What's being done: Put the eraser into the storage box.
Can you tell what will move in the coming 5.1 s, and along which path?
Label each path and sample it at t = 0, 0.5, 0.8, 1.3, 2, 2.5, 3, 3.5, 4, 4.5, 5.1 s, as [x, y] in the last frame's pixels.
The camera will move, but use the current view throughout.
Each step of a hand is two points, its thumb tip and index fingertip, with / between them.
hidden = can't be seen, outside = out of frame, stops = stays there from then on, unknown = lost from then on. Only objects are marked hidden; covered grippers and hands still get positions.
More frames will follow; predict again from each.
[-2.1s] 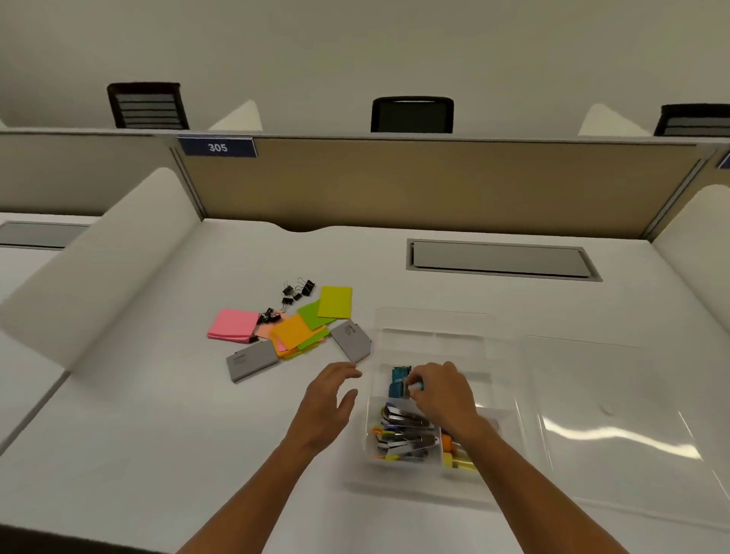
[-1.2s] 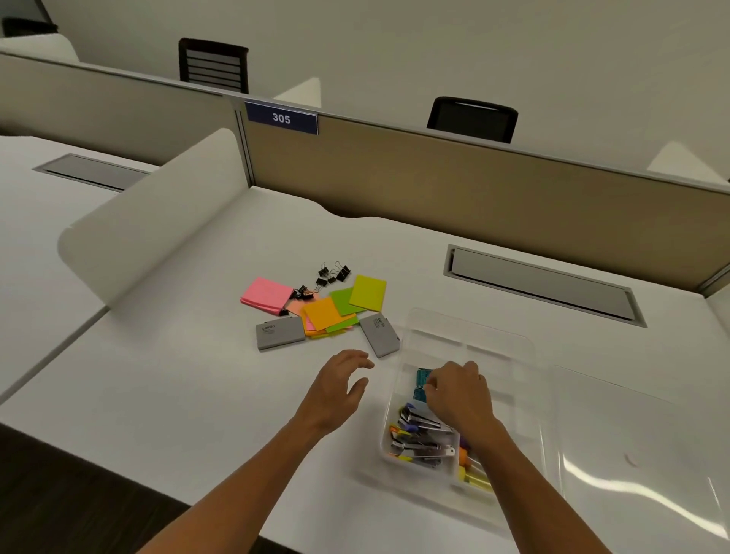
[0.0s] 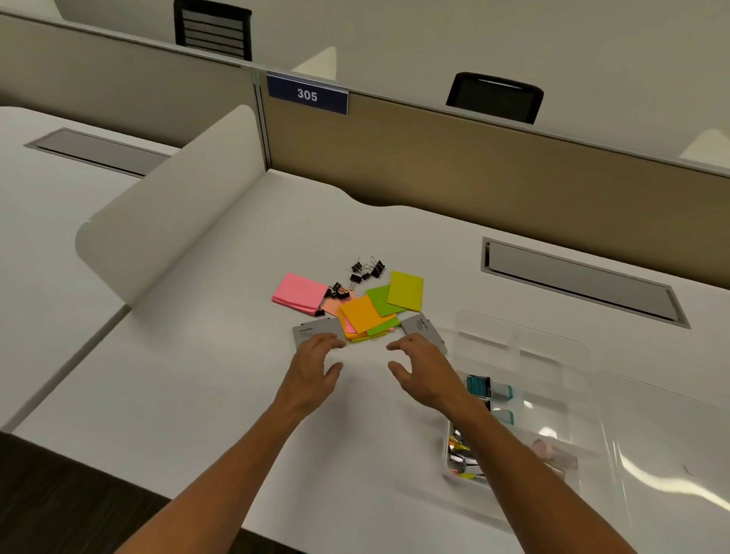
grey flat case: [318, 331] [329, 333] [329, 337] [324, 347] [357, 351] [406, 329] [445, 344] [478, 379] [475, 378] [514, 397] [564, 398]
grey flat case: [422, 330] [415, 325] [411, 328] [396, 343] [401, 355] [463, 343] [565, 358] [551, 401] [539, 413] [574, 433] [574, 433]
left hand: [339, 366]/[343, 343] [326, 355]/[318, 323] [323, 360]/[316, 333] [329, 369]/[306, 334] [357, 356]/[350, 354] [407, 337]/[397, 326] [461, 348]/[435, 332] [504, 401]/[475, 368] [498, 401]/[471, 364] [526, 431]/[517, 375] [521, 409]/[515, 366]
right hand: [389, 362]/[387, 345] [396, 359]/[422, 327] [405, 363]/[421, 335] [400, 362]/[407, 350] [400, 380]/[411, 348] [462, 368]/[479, 320] [559, 384]/[582, 337] [555, 428]/[554, 384] [546, 432]/[541, 405] [564, 390]/[554, 382] [593, 409]/[602, 386]

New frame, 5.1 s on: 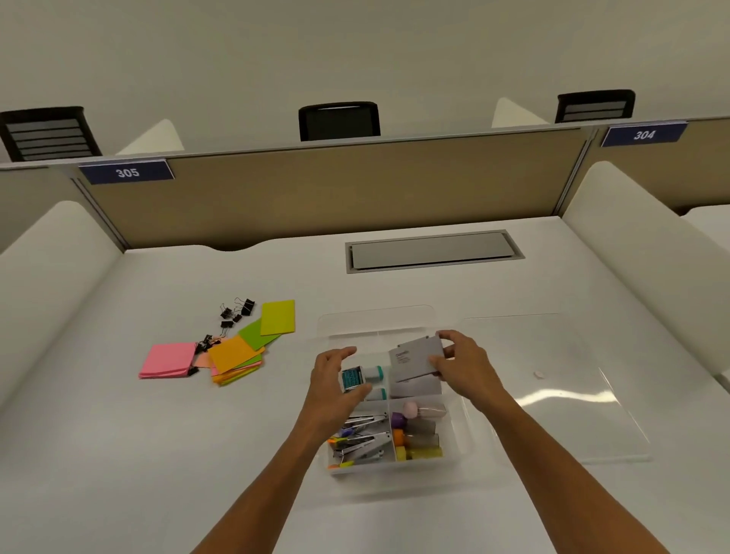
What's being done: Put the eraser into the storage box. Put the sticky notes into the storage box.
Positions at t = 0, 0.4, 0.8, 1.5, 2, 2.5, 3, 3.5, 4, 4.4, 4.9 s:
grey flat case: [416, 358] [411, 374] [405, 381] [398, 376] [407, 376] stops
yellow and green sticky notes: [273, 320] [273, 320] [273, 320] [273, 320] [273, 320] [273, 320] [273, 320] [270, 317] [274, 321] [274, 338] [271, 358]
orange and green sticky notes: [232, 353] [232, 353] [232, 353] [232, 353] [232, 353] [232, 353] [232, 353] [243, 350] [252, 357] [251, 380] [254, 395]
left hand: [368, 383]/[355, 348] [357, 387]/[348, 360] [344, 390]/[336, 366] [326, 392]/[318, 369] [301, 402]/[290, 378] [259, 412]/[249, 389] [226, 391]/[214, 368] [249, 363]/[237, 342] [255, 378]/[243, 358] [255, 399]/[243, 374] [246, 416]/[240, 415]
right hand: [430, 357]/[436, 335] [421, 376]/[428, 354] [418, 393]/[418, 373] [394, 387]/[404, 366] [359, 362]/[361, 347] [296, 375]/[294, 336] [257, 372]/[260, 335] [252, 350]/[265, 312] [256, 353]/[263, 324] [255, 377]/[266, 337] [268, 385]/[265, 371]

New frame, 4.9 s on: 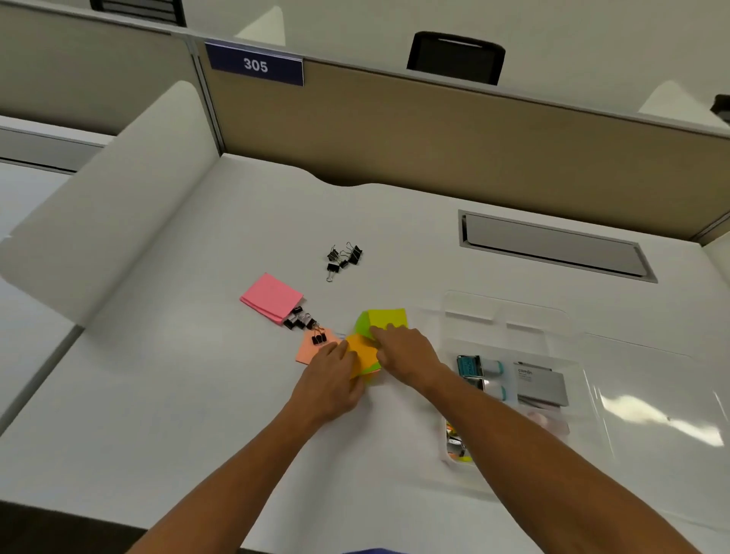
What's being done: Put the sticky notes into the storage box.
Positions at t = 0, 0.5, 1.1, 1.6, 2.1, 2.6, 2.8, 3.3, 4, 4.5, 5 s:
yellow and green sticky notes: [382, 320] [400, 325] [497, 326] [511, 333] [532, 331] [541, 345] [534, 351] [571, 362] [571, 362] [571, 362] hidden
orange and green sticky notes: [363, 354] [359, 355] [387, 342] [424, 341] [412, 349] [413, 350] [420, 347] [439, 341] [487, 326] [493, 323] [473, 331]
thin pink sticky note pad: hidden hidden [396, 385] [396, 385] [396, 385] [396, 385] [396, 385] [396, 385] [396, 385] [396, 385] [370, 369]
left hand: [362, 377]/[349, 371] [341, 380]/[352, 374] [360, 348]/[366, 353] [401, 342]/[404, 341] [388, 349]/[393, 348] [391, 349]/[396, 348] [399, 346]/[400, 344] [417, 340]/[420, 338] [464, 363]/[473, 344] [388, 381]/[384, 339] [351, 386]/[344, 352]
right hand: [382, 349]/[376, 332] [416, 335]/[406, 316] [486, 322]/[475, 309] [497, 327]/[477, 308] [507, 324]/[496, 329] [506, 320]/[487, 316] [489, 326]/[467, 316] [479, 341]/[468, 341] [498, 331]/[497, 319] [508, 327]/[508, 318] [486, 326]/[492, 299]

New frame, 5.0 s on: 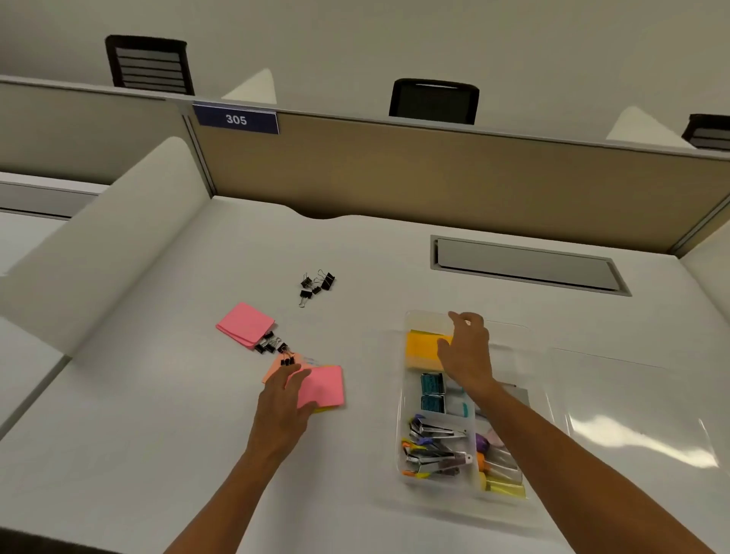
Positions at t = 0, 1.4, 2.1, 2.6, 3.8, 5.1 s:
thin pink sticky note pad: [323, 386] [296, 391] [365, 363] [459, 334] [451, 352] hidden
orange sticky note pad: hidden [279, 390] [278, 377] [327, 365] [418, 350] [435, 348]
left hand: [314, 406]/[307, 373] [286, 392]/[290, 384] [257, 381]/[257, 379] [313, 390]/[311, 378] [400, 364]/[393, 348] [387, 369]/[387, 353]
right hand: [444, 343]/[451, 316] [314, 396]/[310, 366] [393, 359]/[388, 342] [480, 331]/[477, 318] [472, 338]/[465, 317] [438, 361]/[441, 331]

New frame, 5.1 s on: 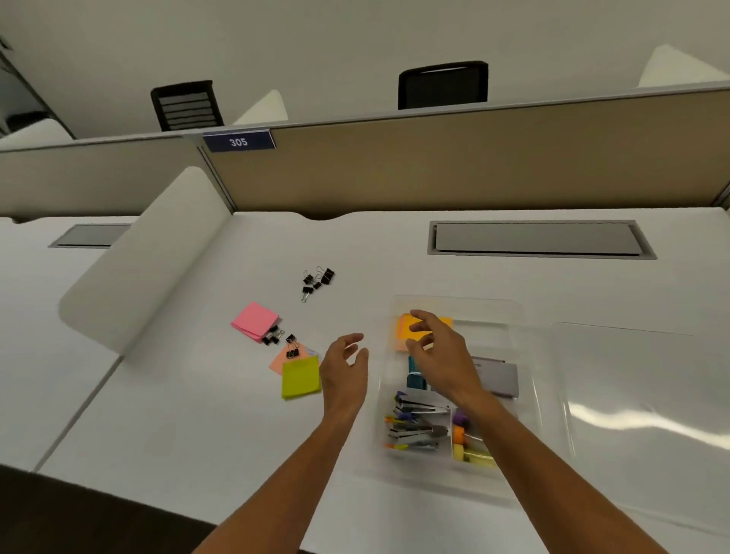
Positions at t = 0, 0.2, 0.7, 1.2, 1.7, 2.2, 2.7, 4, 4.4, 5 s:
pink sticky note stack: [255, 321] [255, 321] [255, 321] [257, 319] [263, 325] [250, 318] [257, 311] [421, 322] [414, 325] hidden
yellow and peach sticky notes: [299, 374] [299, 374] [299, 374] [287, 370] [292, 369] [292, 350] [318, 358] [477, 354] [462, 315] [416, 318]
left hand: [360, 349]/[360, 335] [317, 351]/[317, 338] [245, 338]/[239, 328] [258, 325]/[236, 312] [259, 330]/[243, 317] [229, 319]/[235, 318] [242, 304]/[247, 314] [403, 314]/[403, 299] [370, 323]/[368, 312] [316, 347]/[315, 338]
right hand: [406, 339]/[409, 310] [362, 349]/[365, 318] [287, 380]/[306, 336] [293, 386]/[303, 339] [296, 386]/[307, 332] [305, 361]/[299, 319] [335, 367]/[327, 327] [489, 359]/[489, 354] [477, 315]/[477, 309] [427, 318]/[435, 293]

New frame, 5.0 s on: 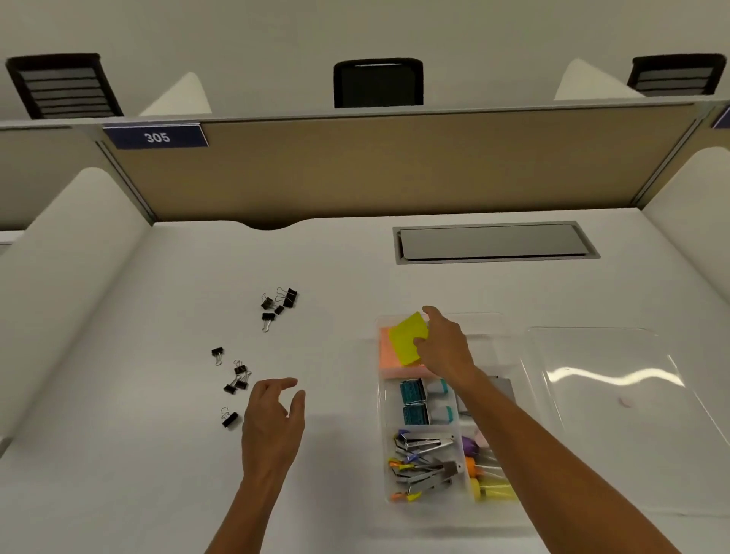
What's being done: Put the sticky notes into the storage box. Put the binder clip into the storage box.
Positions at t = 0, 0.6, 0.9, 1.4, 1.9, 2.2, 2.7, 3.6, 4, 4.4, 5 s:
bunch of black binder clips: [278, 304] [278, 304] [278, 304] [278, 304] [278, 304] [275, 309] [279, 334] [316, 391] [313, 436] [316, 442] [372, 420]
bunch of small black binder clips: [238, 379] [238, 379] [238, 379] [244, 373] [248, 375] [249, 379] hidden hidden [200, 424] [232, 424] [308, 408]
left hand: [299, 394]/[297, 382] [272, 417]/[252, 391] [265, 417]/[227, 388] [267, 389]/[247, 363] [262, 380]/[262, 366] [258, 379]/[257, 376] [256, 378]/[248, 393] [193, 380]/[196, 403] [181, 397]/[181, 414] [209, 399]/[213, 419] [277, 391]/[305, 384]
right hand: [419, 342]/[423, 312] [381, 337]/[390, 305] [310, 352]/[321, 313] [262, 369]/[292, 320] [248, 318]/[269, 275] [255, 315]/[270, 306] [275, 329]/[284, 334] [298, 394]/[301, 403] [300, 401]/[292, 412] [320, 395]/[291, 410] [374, 386]/[356, 386]

